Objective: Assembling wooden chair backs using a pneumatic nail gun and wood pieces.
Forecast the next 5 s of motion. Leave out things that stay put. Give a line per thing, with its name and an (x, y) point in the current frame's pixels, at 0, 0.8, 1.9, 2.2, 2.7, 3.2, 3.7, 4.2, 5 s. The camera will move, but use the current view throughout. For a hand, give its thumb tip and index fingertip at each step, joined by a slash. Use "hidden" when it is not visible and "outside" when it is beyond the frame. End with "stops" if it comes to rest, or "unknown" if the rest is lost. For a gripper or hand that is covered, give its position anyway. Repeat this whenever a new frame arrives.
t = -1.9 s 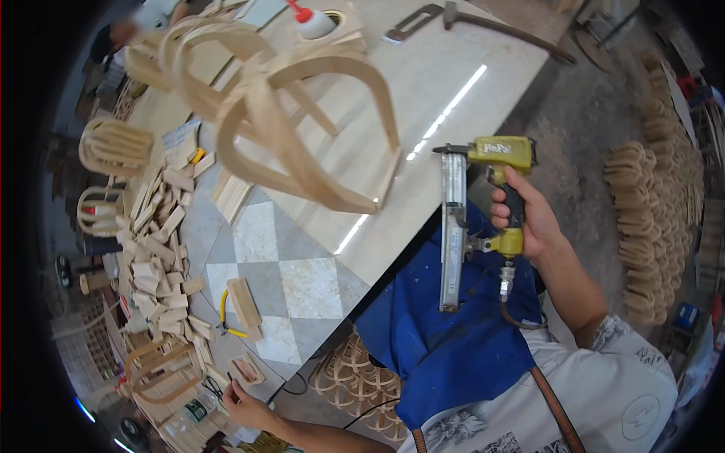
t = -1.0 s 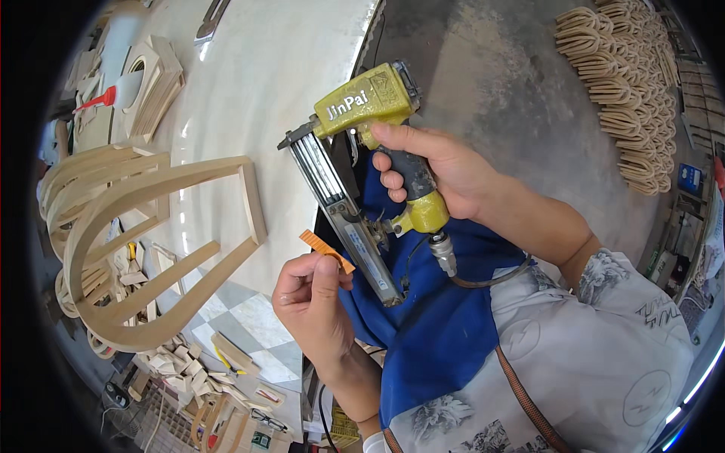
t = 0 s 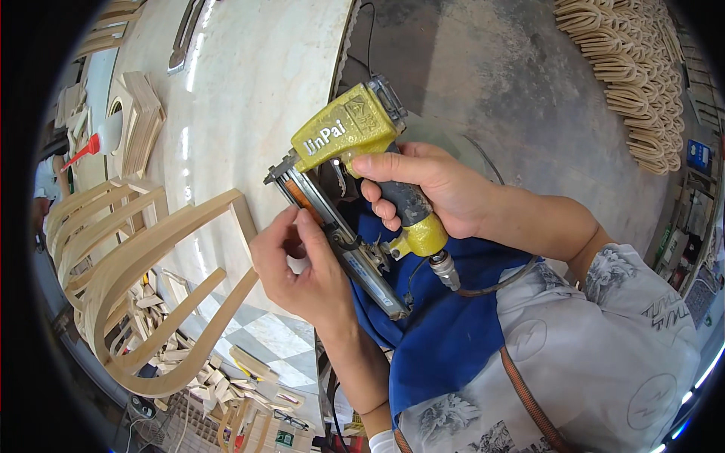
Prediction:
left hand: (304, 214)/(292, 208) (353, 208)/(293, 187) (305, 213)/(275, 176) (312, 226)/(280, 192) (314, 226)/(287, 190) (362, 223)/(297, 190) (385, 222)/(297, 193) (438, 315)/(366, 245) (364, 290)/(293, 300)

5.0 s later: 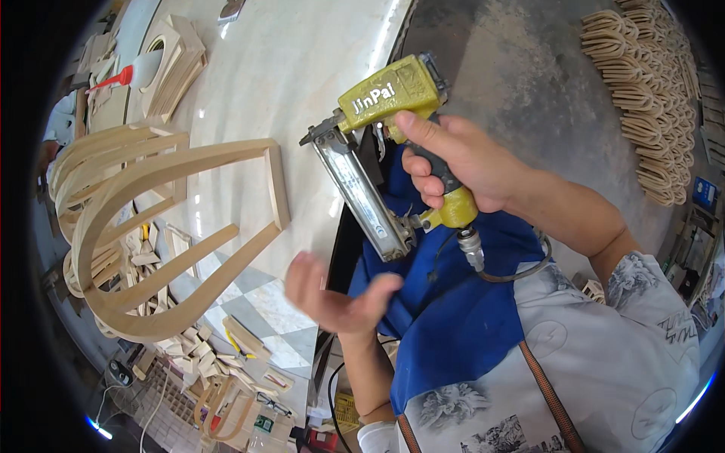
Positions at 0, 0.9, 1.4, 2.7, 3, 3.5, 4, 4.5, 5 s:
yellow pneumatic nail gun: (391, 153) (263, 70) (283, 64) (283, 64) (267, 72) (361, 123) (367, 207) stops
short wooden slat: (278, 186) (277, 186) (275, 218) (279, 202) (276, 184) stops
left hand: (384, 263)/(312, 260) (291, 216)/(270, 208) (292, 213)/(273, 207) (287, 232)/(267, 213) (289, 227)/(270, 209) stops
right hand: (399, 113)/(395, 143) (307, 54)/(288, 21) (295, 193)/(266, 189) (271, 173)/(239, 171) (317, 50)/(278, 24) (386, 186)/(400, 178) (351, 218)/(355, 228) stops

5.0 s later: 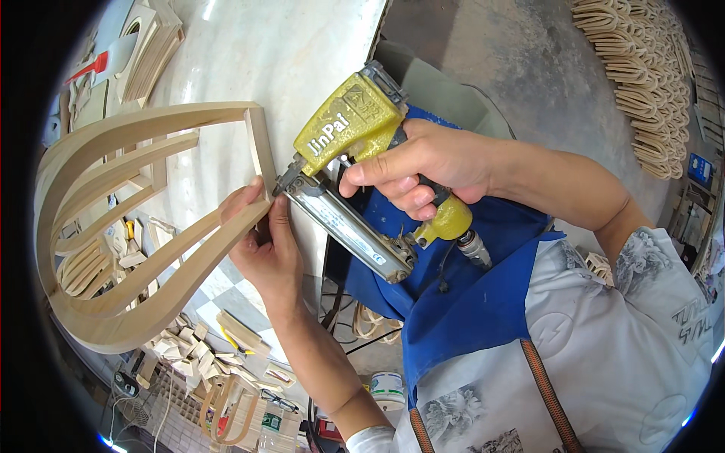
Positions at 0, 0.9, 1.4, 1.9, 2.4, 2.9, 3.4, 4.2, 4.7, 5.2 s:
yellow pneumatic nail gun: (365, 172) (333, 20) (363, 86) (369, 94) (370, 98) (367, 98) (367, 93) (364, 87) stops
bentwood arched frame: (136, 224) (143, 226) (151, 235) (147, 236) (160, 229) (155, 231) (153, 226) (148, 233) stops
short wooden slat: (262, 152) (261, 160) (265, 166) (263, 171) (264, 172) (263, 176) (266, 168) (265, 178) stops
left hand: (276, 199)/(255, 181) (250, 222)/(227, 196) (243, 143)/(223, 116) (245, 146)/(232, 115) (248, 139)/(231, 122) (244, 147)/(230, 120) (250, 136)/(240, 117) (249, 139)/(239, 116) (253, 139)/(243, 115) (248, 144)/(239, 114)
right hand: (350, 177)/(356, 196) (381, 58)/(375, 52) (368, 97)/(362, 84) (386, 110)/(379, 93) (391, 120)/(353, 101) (391, 121)/(354, 100) (386, 114)/(355, 93) (378, 108)/(362, 85) (388, 106)/(358, 89) (379, 110)/(363, 90)

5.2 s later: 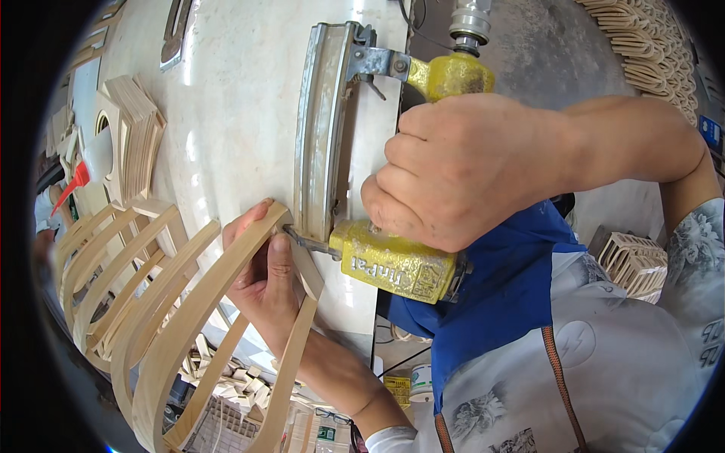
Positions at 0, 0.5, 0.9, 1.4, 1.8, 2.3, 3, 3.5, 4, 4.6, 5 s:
yellow pneumatic nail gun: (394, 172) (292, 102) (272, 55) (272, 55) (272, 55) (272, 55) (272, 55) (272, 55) (272, 55) (260, 58) (256, 135)
bentwood arched frame: (206, 337) (215, 333) (212, 350) (185, 340) (168, 307) (166, 307) (177, 310) (179, 319) (177, 321) (175, 312) (173, 309)
short wooden slat: hidden hidden hidden hidden (216, 302) (353, 316) (283, 211) (279, 225) (275, 227) stops
left hand: (278, 234)/(259, 204) (275, 247)/(244, 215) (262, 283)/(251, 252) (271, 334)/(256, 324) (225, 307)/(212, 302) (349, 324)/(341, 318) (305, 258)/(275, 252) (308, 257)/(285, 254) (303, 260)/(276, 253) stops
right hand: (409, 192)/(390, 174) (319, 58)/(324, 47) (312, 258)/(332, 239) (269, 248)/(256, 232) (301, 275)/(272, 266) (376, 325)/(346, 313) (306, 227)/(291, 226) (301, 242)/(294, 240) (299, 245)/(292, 242) (341, 17)/outside (435, 94)/(403, 76)

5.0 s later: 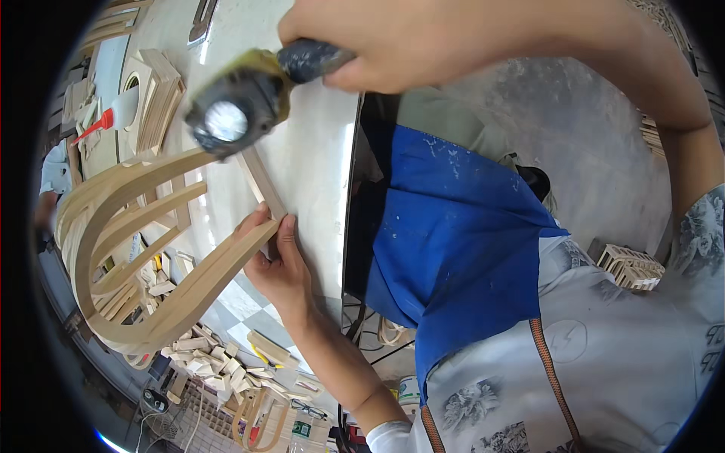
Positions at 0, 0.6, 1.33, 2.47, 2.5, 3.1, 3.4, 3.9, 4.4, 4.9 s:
yellow pneumatic nail gun: (255, 91) (357, 180) (354, 183) (351, 174) (352, 163) (344, 104) (352, 116) (349, 120) (347, 124) (347, 118)
bentwood arched frame: (159, 251) (161, 246) (163, 248) (169, 245) (169, 245) (180, 278) (177, 290) (182, 291) (183, 287) (188, 290)
short wooden slat: (261, 185) (260, 178) (261, 177) (264, 179) (265, 180) (273, 204) (274, 217) (275, 225) stops
left hand: (286, 219)/(261, 208) (284, 217)/(261, 206) (283, 217)/(261, 205) (286, 220)/(266, 211) (289, 221)/(269, 213) (233, 224)/(220, 196) (263, 187)/(236, 156) (256, 185)/(248, 167) (258, 185)/(251, 166) (244, 187)/(234, 171)
right hand: (380, 50)/(366, 47) (339, 188)/(338, 205) (335, 190)/(346, 206) (342, 187)/(358, 202) (346, 189)/(366, 200) (357, 118)/(354, 110) (369, 141)/(363, 132) (373, 156)/(334, 138) (377, 155)/(381, 156) (377, 164)/(339, 147)

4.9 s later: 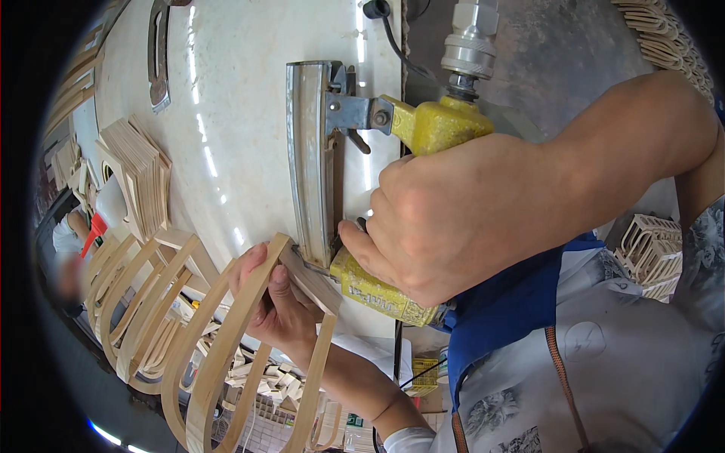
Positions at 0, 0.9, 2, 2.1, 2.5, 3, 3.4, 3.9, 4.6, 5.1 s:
yellow pneumatic nail gun: (379, 198) (380, 202) (292, 137) (264, 125) (248, 134) stops
bentwood arched frame: (244, 357) (240, 356) (231, 346) (234, 338) (225, 303) (204, 303) (217, 318) (217, 318) (223, 341) (223, 346)
short wooden slat: hidden hidden hidden hidden (296, 289) (237, 295) (246, 296) (246, 296) (254, 298) (255, 300)
short wooden slat: (312, 282) (310, 280) (310, 267) (307, 262) (317, 248) (287, 311) (284, 321) (284, 321) hidden hidden
short wooden slat: hidden hidden hidden hidden hidden (228, 305) (318, 349) (335, 293) (303, 254) (304, 259)
left hand: (274, 265)/(256, 245) (273, 260)/(261, 246) (275, 254)/(254, 234) (270, 271)/(244, 243) (296, 362)/(283, 344) (243, 313)/(234, 311) (315, 362)/(319, 353) (334, 318)/(293, 337) (337, 278)/(305, 279) (338, 280)/(309, 283)
right hand: (420, 236)/(373, 220) (414, 226)/(369, 211) (335, 133)/(333, 117) (300, 111)/(296, 95) (267, 293)/(241, 263) (310, 317)/(299, 294) (405, 334)/(381, 323) (363, 301)/(348, 300) (326, 270)/(316, 266) (325, 275)/(318, 274)

